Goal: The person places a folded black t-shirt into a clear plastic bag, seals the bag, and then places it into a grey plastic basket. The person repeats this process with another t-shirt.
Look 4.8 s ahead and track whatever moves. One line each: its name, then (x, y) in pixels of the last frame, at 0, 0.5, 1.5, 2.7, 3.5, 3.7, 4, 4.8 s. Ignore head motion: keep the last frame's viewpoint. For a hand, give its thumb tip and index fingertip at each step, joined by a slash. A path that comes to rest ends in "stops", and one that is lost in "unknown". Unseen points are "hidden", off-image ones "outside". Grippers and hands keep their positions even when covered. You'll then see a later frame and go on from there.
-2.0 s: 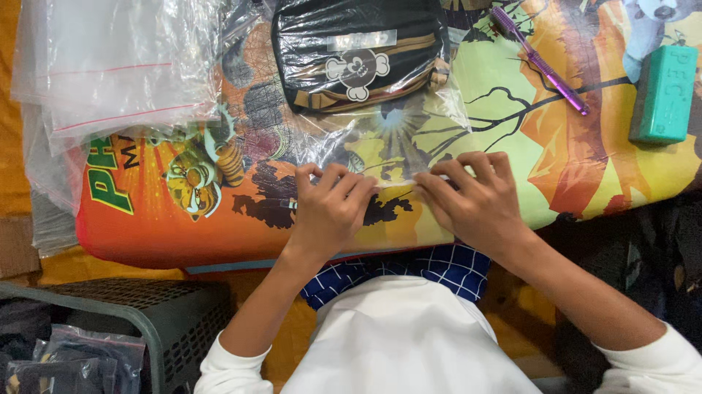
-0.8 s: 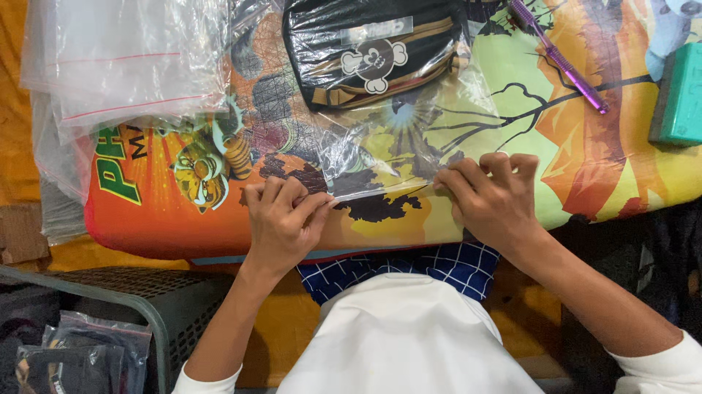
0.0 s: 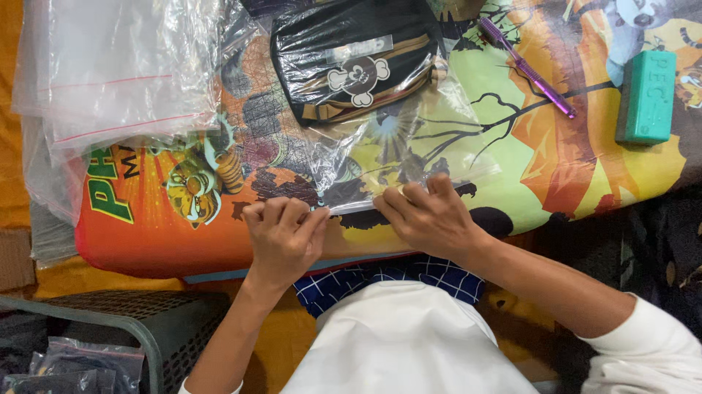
left hand: (328, 210)/(322, 215) (307, 201)/(301, 209) (393, 201)/(388, 206) (349, 246)/(326, 216) (387, 233)/(382, 208) (389, 237)/(383, 208) (401, 242)/(395, 203) (400, 239)/(399, 200)
right hand: (396, 197)/(391, 202) (452, 184)/(452, 192) (454, 194)/(462, 203) (452, 191)/(449, 176) (403, 218)/(403, 204) (405, 214)/(404, 205) (456, 187)/(458, 180) (483, 185)/(495, 174)

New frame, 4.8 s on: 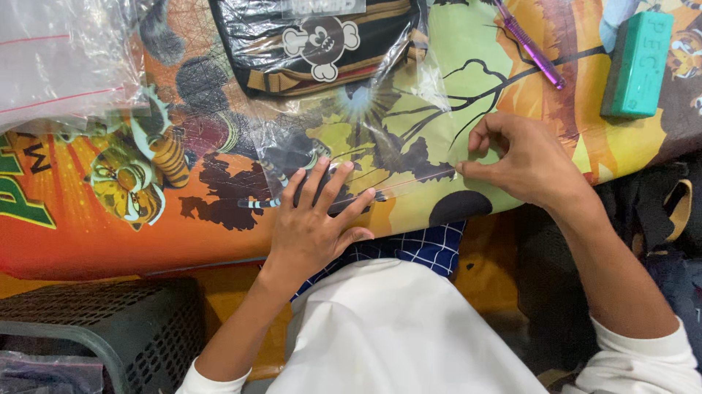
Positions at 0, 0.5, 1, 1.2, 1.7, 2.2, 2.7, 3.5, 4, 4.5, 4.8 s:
black skull-logo item in clear plastic bag: (327, 53) (326, 54) (325, 43) (325, 46) (324, 50) (325, 52) (325, 56) (324, 58) (324, 62) (323, 61) (319, 64)
left hand: (376, 233)/(373, 190) (376, 233)/(375, 191) (372, 236)/(373, 193) (372, 234)/(374, 192) (372, 232)/(374, 192) (372, 234)/(373, 193) (372, 233)/(373, 194) (372, 235)/(373, 194) (340, 246)/(343, 194) (291, 252)/(300, 201) (295, 257)/(299, 210)
right hand: (463, 168)/(475, 155) (451, 171)/(473, 161) (424, 189)/(436, 177) (432, 186)/(436, 173) (434, 180)/(440, 166) (429, 180)/(442, 167) (421, 179)/(442, 169) (402, 188)/(433, 169) (395, 192)/(420, 171) (395, 189)/(422, 169) (352, 199)/(369, 177)

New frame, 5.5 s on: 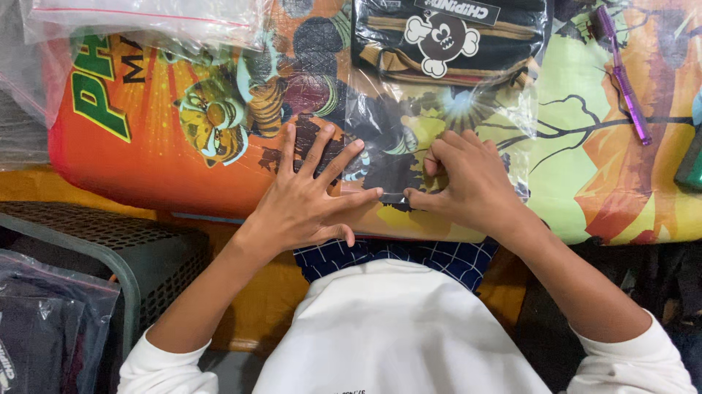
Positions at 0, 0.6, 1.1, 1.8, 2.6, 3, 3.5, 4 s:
black skull-logo item in clear plastic bag: (448, 53) (450, 48) (444, 36) (452, 29) (520, 66) (449, 97) (452, 94) (447, 104)
left hand: (359, 245)/(385, 188) (365, 238)/(384, 187) (380, 93)/(344, 74) (371, 69)/(352, 41) (389, 20)/(389, 12) (383, 55)/(362, 33) (430, 26)/outside (455, 126)/(472, 62)
right hand: (410, 195)/(438, 178) (410, 197)/(437, 179) (511, 102)/(542, 73) (511, 99)/(536, 80) (684, 69)/(682, 74) (519, 83)/(577, 45) (524, 104)/(570, 55) (498, 120)/(570, 36)

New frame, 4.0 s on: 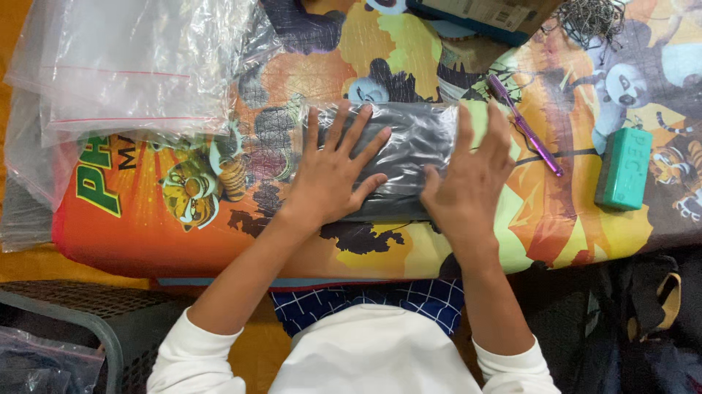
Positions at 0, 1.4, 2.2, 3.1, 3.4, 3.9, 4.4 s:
black skull-logo item in clear plastic bag: (378, 162) (371, 162) (379, 210) (86, 337) outside outside outside
left hand: (388, 179)/(393, 129) (394, 176)/(380, 115) (359, 232)/(353, 216) (41, 366)/(49, 362) outside outside outside
right hand: (424, 170)/(456, 105) (392, 146)/(405, 102) (421, 245)/(450, 202) (137, 312)/(125, 266) (3, 347)/outside outside outside

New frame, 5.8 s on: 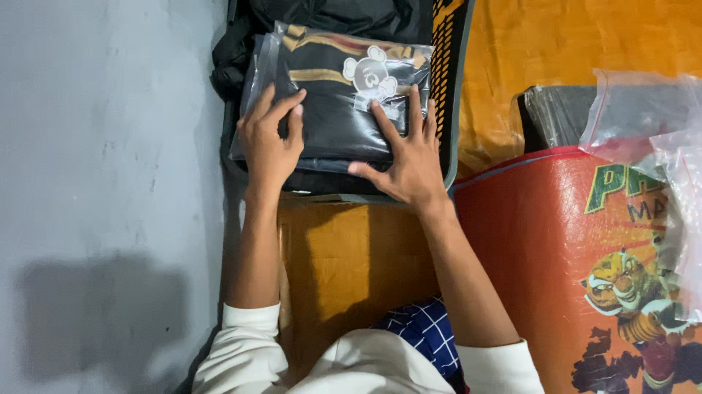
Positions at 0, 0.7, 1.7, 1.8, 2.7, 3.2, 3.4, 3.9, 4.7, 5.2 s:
black skull-logo item in clear plastic bag: (349, 96) (348, 85) (344, 90) (347, 89) (346, 72) (342, 79) (343, 71) (342, 75) (353, 54) (361, 77)
stack of dark items in clear plastic bags: (327, 153) (327, 153) (327, 153) (327, 153) (327, 153) (327, 153) (327, 153) (321, 138) (335, 125) (343, 132)
left hand: (298, 109)/(306, 92) (296, 171)/(276, 120) (281, 147)/(274, 142) (289, 148)/(277, 141) (310, 118)/(278, 104) (304, 141)/(277, 105) (297, 158)/(255, 99) (287, 136)/(251, 108) (261, 125)/(242, 116) (270, 92)/(244, 71)
right hand: (349, 163)/(372, 103) (389, 137)/(380, 102) (398, 120)/(396, 113) (387, 127)/(391, 109) (383, 124)/(384, 105) (387, 109)/(394, 100) (402, 98)/(400, 92) (370, 156)/(369, 103) (393, 118)/(395, 97) (368, 184)/(390, 106)

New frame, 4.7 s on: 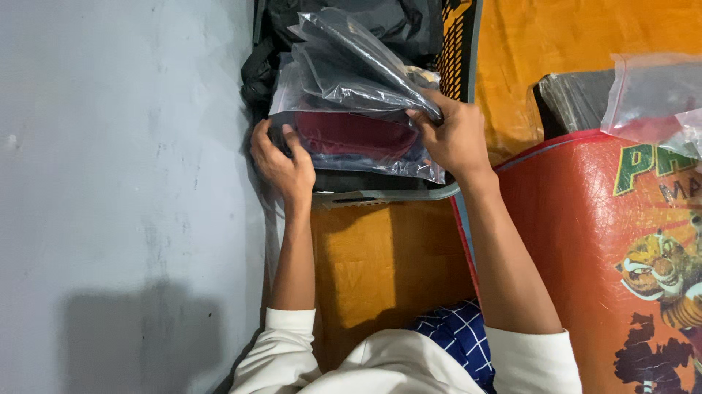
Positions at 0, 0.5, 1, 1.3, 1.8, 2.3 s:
black skull-logo item in clear plastic bag: (367, 55) (376, 75) (376, 66) (378, 83) (381, 80) (377, 75)
stack of dark items in clear plastic bags: (353, 115) (362, 123) (369, 113) (373, 135) (378, 148) (365, 137)
left hand: (286, 127)/(269, 120) (293, 98)/(269, 81) (283, 116)/(258, 96) (341, 135)/(263, 112) (325, 140)/(277, 117) (331, 141)/(296, 116)
right hand: (408, 112)/(410, 91) (388, 177)/(405, 99) (401, 147)/(401, 111) (394, 148)/(398, 112) (410, 132)/(408, 107) (416, 120)/(412, 99)

